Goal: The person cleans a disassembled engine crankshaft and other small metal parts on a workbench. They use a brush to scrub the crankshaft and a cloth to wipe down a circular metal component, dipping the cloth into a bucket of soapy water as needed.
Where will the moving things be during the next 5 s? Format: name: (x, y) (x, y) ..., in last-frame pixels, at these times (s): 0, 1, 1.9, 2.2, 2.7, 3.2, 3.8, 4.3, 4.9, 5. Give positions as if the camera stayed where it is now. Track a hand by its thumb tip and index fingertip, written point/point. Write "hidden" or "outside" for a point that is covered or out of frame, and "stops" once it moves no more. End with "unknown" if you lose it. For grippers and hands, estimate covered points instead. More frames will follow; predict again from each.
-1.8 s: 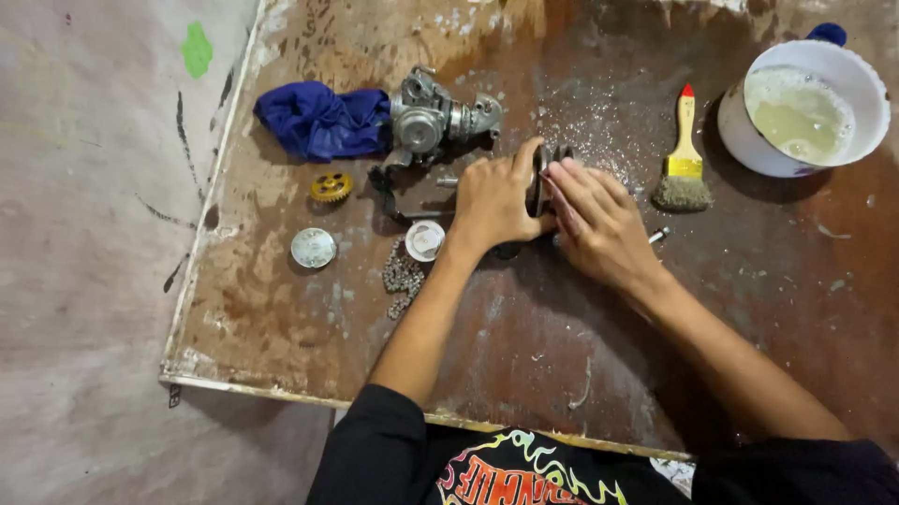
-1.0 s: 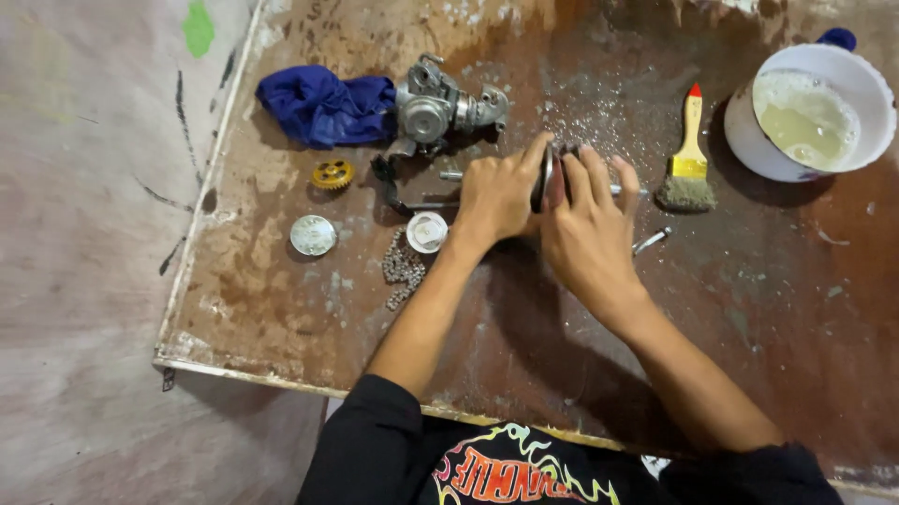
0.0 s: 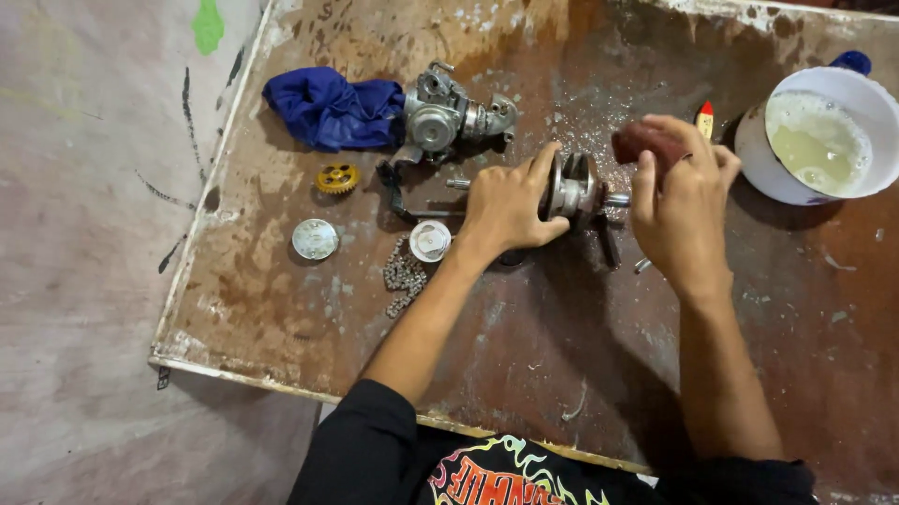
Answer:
piece of red and grey sandpaper: (643, 144) (707, 164) (609, 179) (604, 172) (626, 179) (606, 176) (606, 184) (607, 190) (612, 200) (603, 217)
right hand: (645, 158)/(635, 141) (697, 203)/(704, 144) (610, 218)/(603, 176) (604, 167)/(613, 197) (634, 185)/(626, 183) (610, 173)/(603, 176) (599, 224)/(609, 172) (599, 227)/(603, 204) (616, 191)/(603, 176) (604, 214)/(596, 198)

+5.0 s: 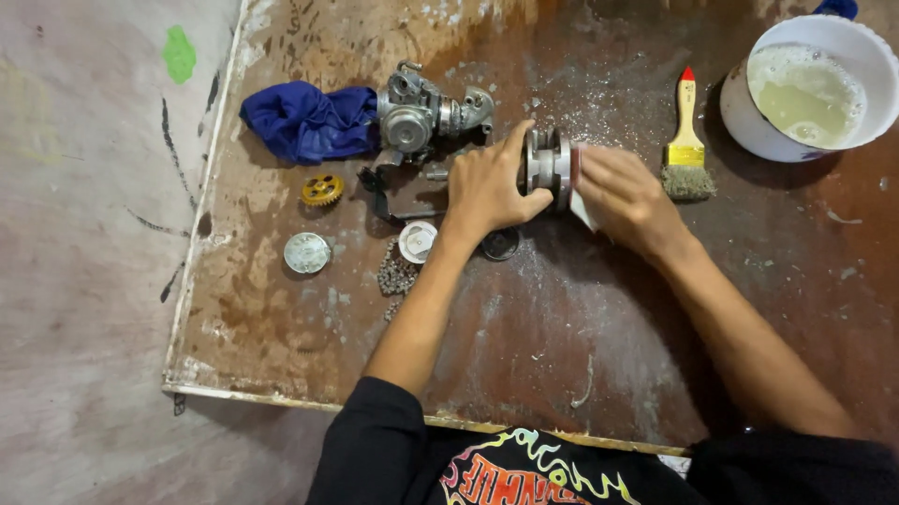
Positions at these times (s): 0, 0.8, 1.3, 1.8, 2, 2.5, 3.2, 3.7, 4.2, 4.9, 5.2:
steel crankshaft: (544, 168) (539, 169) (543, 158) (535, 148) (543, 143) (545, 158) (542, 159) (543, 159) (543, 161) (540, 159) (548, 152)
piece of red and grey sandpaper: (579, 194) (566, 138) (593, 137) (537, 138) (569, 131) (578, 119) (556, 153) (564, 153) (566, 147) (559, 162) (562, 181)
left hand: (537, 195)/(523, 117) (550, 197)/(519, 117) (531, 180)/(509, 105) (517, 160)/(506, 103) (535, 175)/(509, 106) (530, 141)/(525, 121) (517, 136)/(514, 117) (518, 138)/(514, 116) (519, 137)/(513, 121) stops
right hand: (580, 190)/(569, 175) (542, 192)/(529, 162) (613, 146)/(603, 116) (536, 188)/(531, 150) (568, 171)/(565, 146) (578, 146)/(587, 78) (540, 178)/(547, 161) (554, 164)/(557, 166) (548, 151)/(557, 151) (543, 147)/(545, 148) (545, 183)/(550, 183)

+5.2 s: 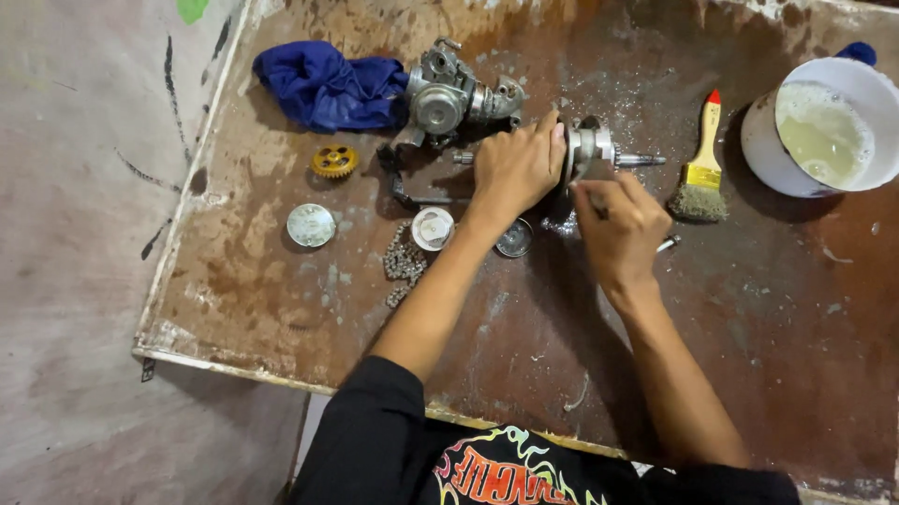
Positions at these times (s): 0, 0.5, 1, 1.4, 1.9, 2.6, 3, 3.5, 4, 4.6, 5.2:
steel crankshaft: (575, 154) (581, 163) (580, 162) (577, 153) (582, 156) (577, 158) (577, 158) (581, 157) (575, 157) (575, 115) (593, 99)
piece of red and grey sandpaper: (597, 184) (633, 169) (631, 165) (633, 143) (687, 125) (681, 176) (681, 175) (688, 162) stops
wooden paintbrush with red tip: (704, 166) (704, 166) (704, 166) (704, 166) (707, 160) (711, 152) (706, 134) (763, 138) (830, 136) (845, 141) (871, 131)
left hand: (558, 127)/(550, 116) (576, 175)/(560, 100) (589, 173)/(561, 100) (586, 149)/(560, 100) (589, 196)/(555, 106) (475, 115)/(419, 60) (472, 114)/(419, 60) (610, 216)/(567, 105) (626, 203)/(521, 130) (598, 128)/(520, 123) (589, 172)/(571, 161)
right hand: (581, 183)/(587, 185) (619, 180)/(620, 159) (612, 178)/(618, 155) (627, 146)/(626, 121) (713, 102)/(702, 102) (693, 170)/(725, 139) (696, 166)/(711, 146) (745, 129)/(756, 126) (895, 115)/(887, 101) (860, 123)/(888, 101) (896, 130)/(895, 121)

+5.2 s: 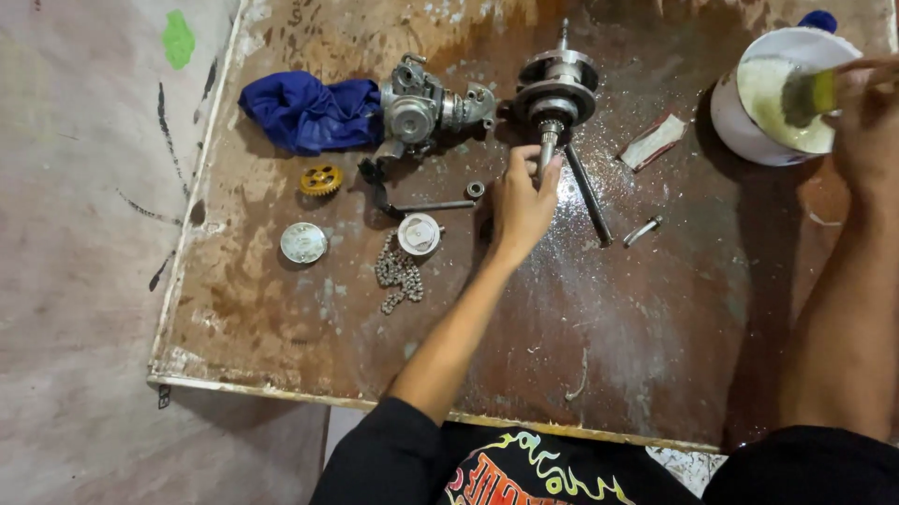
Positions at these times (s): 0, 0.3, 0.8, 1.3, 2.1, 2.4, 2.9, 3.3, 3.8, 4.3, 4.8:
steel crankshaft: (556, 91) (559, 89) (554, 88) (552, 85) (558, 80) (558, 88) (557, 93) (558, 91) (575, 95) stops
wooden paintbrush with red tip: (832, 90) (754, 97) (588, 111) (557, 118) (583, 116) (616, 144) (602, 144) (563, 149) (580, 152) (601, 124) (726, 119)
silver piston: (419, 234) (419, 234) (419, 234) (419, 234) (419, 234) (419, 234) (419, 234) (419, 234) (419, 234) (419, 234) (438, 228)
left hand: (558, 159)/(541, 152) (552, 164)/(545, 161) (550, 173)/(542, 178) (547, 170)/(547, 187) (552, 169)/(550, 182) (551, 166)/(548, 187) (548, 168)/(546, 187) (545, 166)/(542, 185) (467, 117)/(409, 111) (466, 206)/(409, 161) (469, 237)/(438, 213)

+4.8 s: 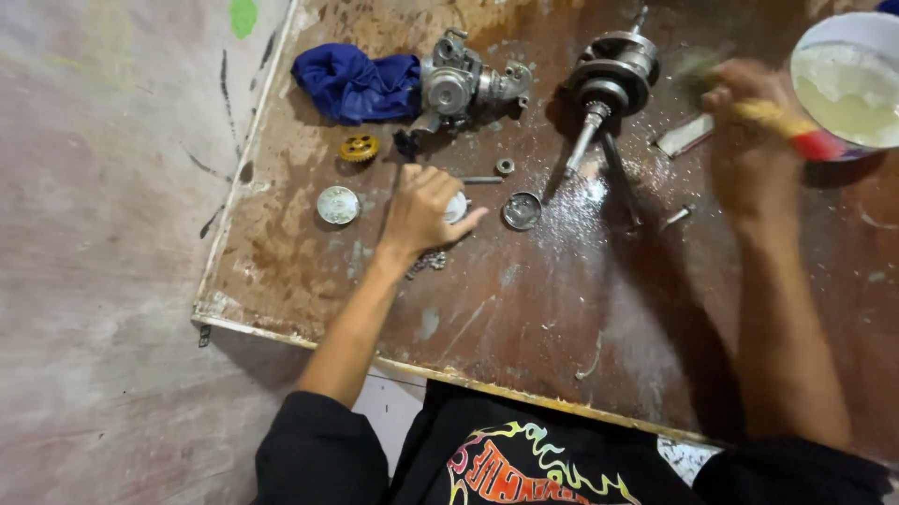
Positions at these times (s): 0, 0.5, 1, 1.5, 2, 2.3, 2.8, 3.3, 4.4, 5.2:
wooden paintbrush with red tip: (744, 105) (848, 80) (872, 82) (888, 73) (567, 157) (570, 151) (577, 156) (587, 147) (659, 106) (537, 149)
silver piston: (454, 206) (467, 136) (537, 139) (537, 133) (529, 139) (529, 136) (538, 136) (546, 136) (540, 143) (520, 126)
left hand: (482, 215)/(454, 191) (437, 107)/(485, 122) (512, 112)/(562, 107) (498, 105)/(551, 144) (499, 116)/(538, 127) (499, 116)/(537, 122) (513, 121)/(547, 140) (511, 122)/(551, 133) (501, 125)/(552, 129) (488, 112)/(525, 127)
right hand: (724, 87)/(724, 76) (851, 85)/(853, 81) (852, 80)/(853, 74) outside/(879, 43) (550, 131)/(557, 127) (553, 126)/(554, 122) (553, 134)/(561, 137) (545, 131)/(559, 129) (603, 84)/(607, 89) (525, 133)/(524, 141)

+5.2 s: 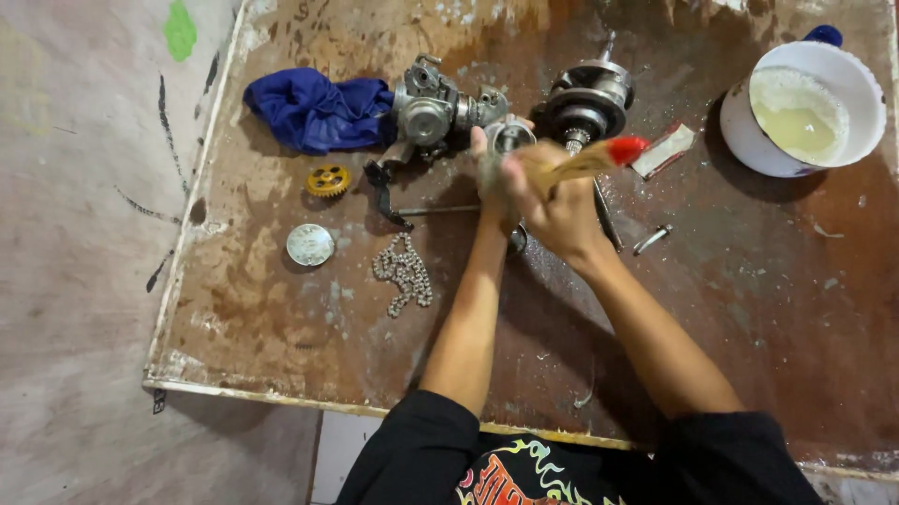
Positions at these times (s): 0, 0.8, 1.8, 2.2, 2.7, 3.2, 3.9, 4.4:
wooden paintbrush with red tip: (541, 171) (583, 159) (635, 138) (612, 139) (569, 188) (602, 147) (640, 122) (618, 123)
silver piston: (510, 142) (525, 149) (524, 172) (524, 160) (519, 154) (513, 156) (521, 124) (515, 126)
left hand: (477, 129)/(517, 144) (523, 144)/(536, 130) (498, 139)/(526, 144) (498, 135)/(532, 139) (494, 137)/(522, 143) (494, 135)/(512, 134) (530, 135)/(514, 95) (511, 118)/(514, 88)
right hand: (529, 156)/(525, 162) (582, 135)/(575, 138) (593, 116)/(592, 120) (577, 122)/(581, 125) (527, 170)/(537, 173) (570, 138)/(572, 137) (610, 106)/(608, 107) (599, 107)/(591, 113)

